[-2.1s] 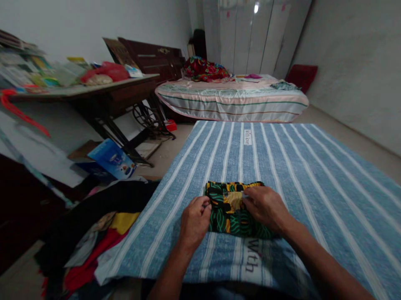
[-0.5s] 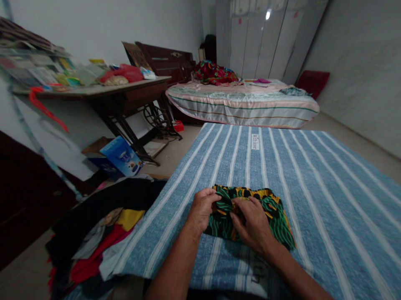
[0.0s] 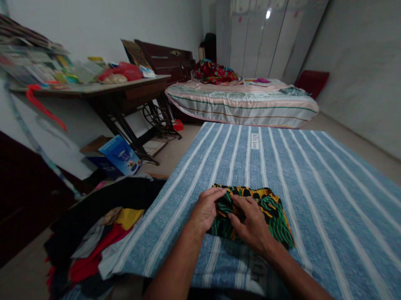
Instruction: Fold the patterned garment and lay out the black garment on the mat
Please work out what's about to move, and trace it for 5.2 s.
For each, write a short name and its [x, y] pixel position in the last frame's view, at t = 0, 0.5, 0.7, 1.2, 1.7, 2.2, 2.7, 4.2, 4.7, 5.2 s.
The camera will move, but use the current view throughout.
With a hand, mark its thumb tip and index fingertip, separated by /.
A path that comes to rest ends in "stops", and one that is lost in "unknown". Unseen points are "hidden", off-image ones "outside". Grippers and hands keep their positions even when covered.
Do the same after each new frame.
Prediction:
left hand: [227, 192]/[225, 192] [228, 193]/[224, 187] [228, 196]/[225, 187] [226, 198]/[223, 189] [222, 198]/[223, 196] [217, 202]/[219, 195] [219, 199]/[222, 200] [213, 190]/[216, 192] [215, 190]/[216, 192] [232, 200]/[241, 196]
right hand: [233, 213]/[230, 198] [235, 207]/[231, 195] [239, 199]/[231, 189] [238, 196]/[231, 194] [239, 193]/[233, 191] [236, 195]/[234, 188] [234, 194]/[233, 187] [243, 213]/[240, 214] [248, 210]/[245, 211] [249, 205]/[246, 208]

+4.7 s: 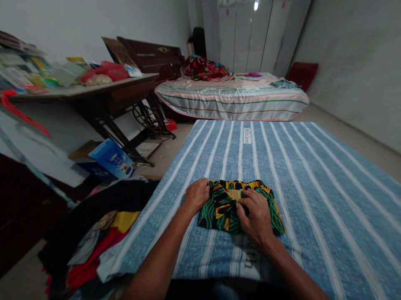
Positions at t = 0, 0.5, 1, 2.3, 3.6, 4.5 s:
left hand: [208, 187]/[209, 189] [224, 195]/[232, 190] [231, 201]/[238, 203] [233, 197]/[236, 197] [239, 233]/[240, 225] [238, 231]/[244, 235]
right hand: [240, 204]/[237, 205] [241, 199]/[238, 202] [250, 199]/[242, 195] [246, 199]/[242, 200] [242, 199]/[240, 200] [242, 198]/[239, 200]

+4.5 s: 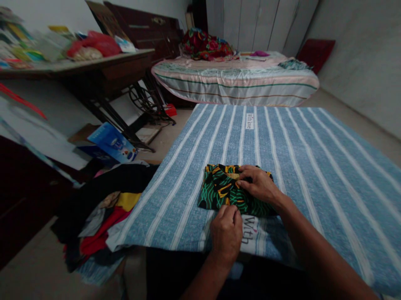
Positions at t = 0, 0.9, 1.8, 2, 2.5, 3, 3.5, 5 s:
left hand: [234, 212]/[241, 215] [231, 213]/[231, 201] [231, 211]/[234, 204] [231, 210]/[234, 203] [231, 210]/[235, 204] [233, 211]/[237, 207] [229, 208]/[236, 209] [235, 202]/[241, 190]
right hand: [239, 182]/[237, 184] [240, 183]/[237, 184] [237, 183]/[235, 183] [238, 183]/[236, 183] [239, 185]/[237, 185] [238, 185]/[238, 186] [237, 184]/[237, 184] [262, 169]/[262, 174]

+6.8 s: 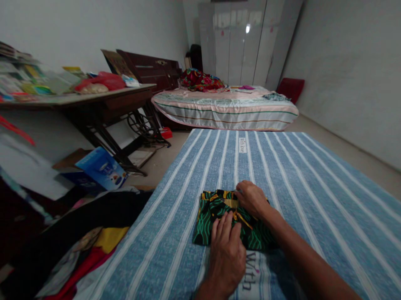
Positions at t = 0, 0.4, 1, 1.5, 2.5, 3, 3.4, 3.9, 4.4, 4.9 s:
left hand: [235, 239]/[241, 224] [236, 240]/[241, 225] [235, 237]/[241, 222] [233, 235]/[239, 221] [235, 243]/[242, 221] [236, 241]/[239, 221] [198, 213]/[204, 211] [202, 210]/[207, 207] [201, 203]/[204, 202] [200, 203]/[205, 199]
right hand: [236, 192]/[236, 193] [225, 192]/[229, 193] [240, 202]/[240, 206] [245, 220]/[240, 219] [218, 197]/[216, 183] [243, 234]/[233, 227] [244, 236]/[234, 229] stops

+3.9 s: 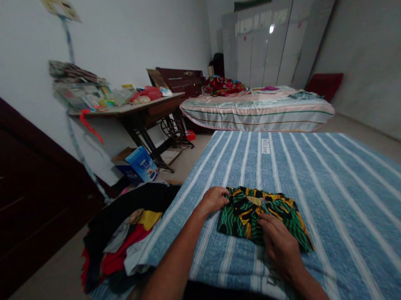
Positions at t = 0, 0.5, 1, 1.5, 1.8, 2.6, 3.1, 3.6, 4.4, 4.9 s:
left hand: [225, 201]/[230, 199] [224, 195]/[227, 194] [223, 194]/[228, 192] [226, 192]/[227, 190] [228, 192]/[227, 190] [229, 193]/[228, 189] [227, 191]/[228, 189] [226, 197]/[227, 194] [224, 196]/[229, 198] [224, 195]/[229, 199]

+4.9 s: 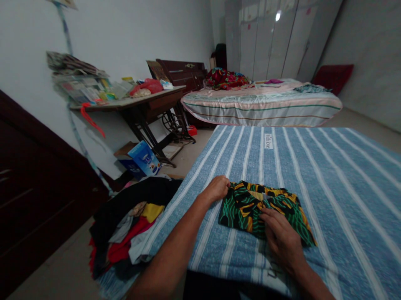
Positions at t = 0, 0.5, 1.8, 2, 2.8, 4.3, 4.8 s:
green, yellow and black patterned garment: [264, 211] [265, 211] [265, 210] [266, 210] [265, 210] [269, 204] [262, 202]
left hand: [225, 190]/[230, 193] [226, 185]/[231, 186] [229, 185]/[229, 183] [231, 184]/[230, 183] [231, 184]/[230, 181] [255, 189]/[257, 191] [288, 198]/[291, 201]
right hand: [269, 225]/[259, 218] [269, 225]/[258, 218] [269, 224]/[260, 218] [269, 225]/[260, 218] [268, 224]/[258, 218] [270, 220]/[259, 210] [308, 201]/[303, 202]

